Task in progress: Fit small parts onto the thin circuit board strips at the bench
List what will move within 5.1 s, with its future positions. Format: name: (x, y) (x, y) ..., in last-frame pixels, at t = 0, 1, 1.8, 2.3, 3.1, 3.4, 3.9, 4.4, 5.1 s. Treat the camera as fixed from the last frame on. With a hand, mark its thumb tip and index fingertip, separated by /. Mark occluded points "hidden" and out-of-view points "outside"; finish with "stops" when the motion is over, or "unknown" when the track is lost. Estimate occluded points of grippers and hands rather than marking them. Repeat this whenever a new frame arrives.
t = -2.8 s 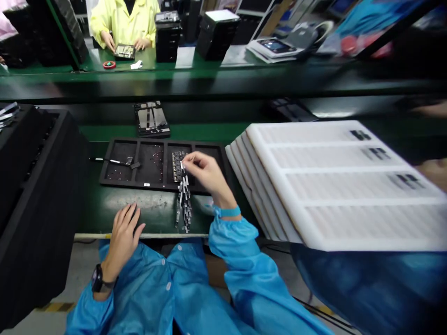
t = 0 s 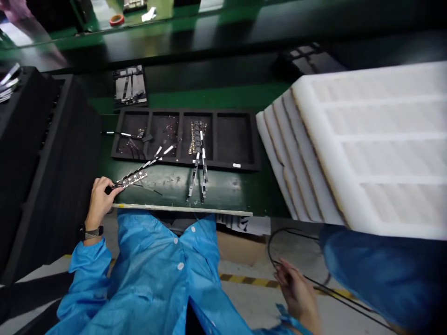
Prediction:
thin circuit board strip with black flex cable: (143, 166) (161, 162) (166, 161) (164, 162) (162, 169) (161, 170) (160, 172) (160, 172) (160, 160)
left hand: (120, 187)/(113, 191) (150, 160)/(150, 155) (166, 148)/(164, 150) (163, 148)/(164, 148) (164, 150)/(163, 143) (165, 150)/(163, 144) (166, 153)/(165, 147) (169, 155)/(167, 148) (157, 144)/(155, 145)

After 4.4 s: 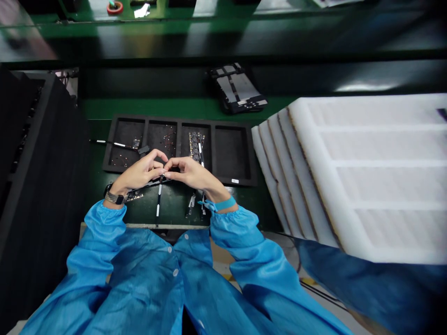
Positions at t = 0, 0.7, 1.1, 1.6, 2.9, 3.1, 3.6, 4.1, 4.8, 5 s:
thin circuit board strip with black flex cable: (160, 190) (153, 183) (127, 166) (115, 137) (147, 145) (147, 145) (148, 145) (150, 146) (168, 69) (165, 75)
left hand: (169, 172)/(166, 163) (158, 161)/(154, 160) (132, 149)/(131, 148) (117, 134)/(114, 136) (155, 149)/(146, 147) (155, 149)/(146, 148) (158, 151)/(148, 150) (159, 152)/(149, 151) (163, 94)/(166, 95) (170, 100)/(173, 96)
right hand: (162, 175)/(163, 175) (170, 153)/(171, 154) (174, 135)/(169, 131) (165, 132)/(160, 133) (160, 155)/(160, 157) (159, 155)/(160, 157) (157, 158)/(160, 160) (157, 158)/(159, 160) (200, 134)/(203, 131) (205, 132)/(208, 130)

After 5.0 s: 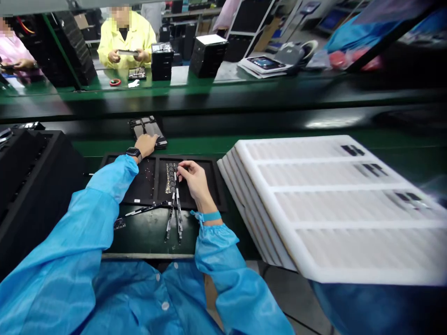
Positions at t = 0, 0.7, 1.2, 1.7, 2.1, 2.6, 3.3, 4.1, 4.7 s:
thin circuit board strip with black flex cable: (144, 128) (111, 143) stops
thin circuit board strip with black flex cable: hidden hidden hidden hidden (138, 213) (130, 229) (148, 204) (145, 206) (145, 207)
left hand: (153, 141)/(155, 138) (96, 235)/(97, 226) (102, 233)/(101, 226) (107, 230)/(103, 233) (106, 230)/(103, 234) (99, 226)/(104, 230) (146, 188)/(148, 185) (146, 191)/(149, 190) (147, 192)/(150, 191)
right hand: (175, 166)/(179, 165) (158, 180)/(165, 178) (157, 182)/(161, 177) (155, 180)/(159, 180) (151, 183)/(155, 185) (151, 185)/(155, 187) (148, 188)/(152, 191) (149, 194)/(151, 196) (148, 195)/(152, 197)

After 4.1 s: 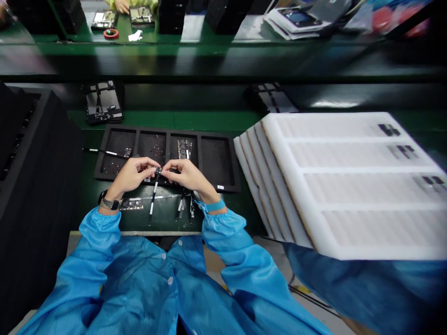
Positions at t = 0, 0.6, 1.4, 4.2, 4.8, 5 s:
thin circuit board strip with black flex cable: (156, 186) (156, 187) (156, 189) (96, 218) (98, 131) (113, 125)
left hand: (158, 170)/(160, 169) (159, 172)/(161, 170) (159, 173)/(161, 172) (78, 216)/(81, 205) (92, 140)/(86, 134) (108, 137)/(102, 130)
right hand: (161, 173)/(162, 176) (160, 175)/(163, 177) (159, 177)/(164, 179) (157, 147)/(154, 147) (155, 163)/(157, 163) (155, 163)/(157, 165)

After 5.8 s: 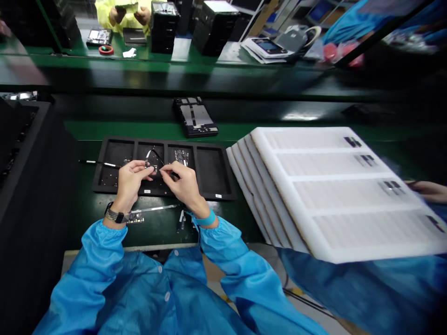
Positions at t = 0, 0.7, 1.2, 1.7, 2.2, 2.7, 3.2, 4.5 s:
thin circuit board strip with black flex cable: (150, 157) (149, 160) (147, 162) (147, 163) (153, 167) (155, 171) (154, 170) (149, 117)
left hand: (156, 168)/(148, 164) (159, 171)/(150, 169) (158, 170)/(148, 170) (159, 171)/(149, 172) (164, 181)/(150, 176) (165, 188)/(152, 182) (161, 186)/(152, 180) (128, 159)/(128, 155)
right hand: (162, 171)/(159, 174) (163, 170)/(159, 173) (161, 171)/(158, 173) (162, 171)/(157, 173) (160, 181)/(161, 183) (159, 188)/(161, 189) (157, 187)/(158, 187) (186, 154)/(184, 153)

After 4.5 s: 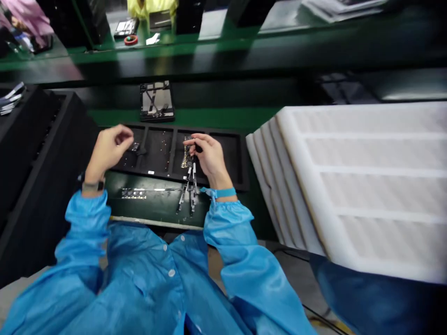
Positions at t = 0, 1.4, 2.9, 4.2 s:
left hand: (133, 141)/(134, 137) (129, 198)/(128, 198) (143, 189)/(141, 189) (152, 172)/(153, 172)
right hand: (191, 138)/(191, 138) (174, 147)/(178, 151) (151, 183)/(155, 183) (151, 174)/(156, 177)

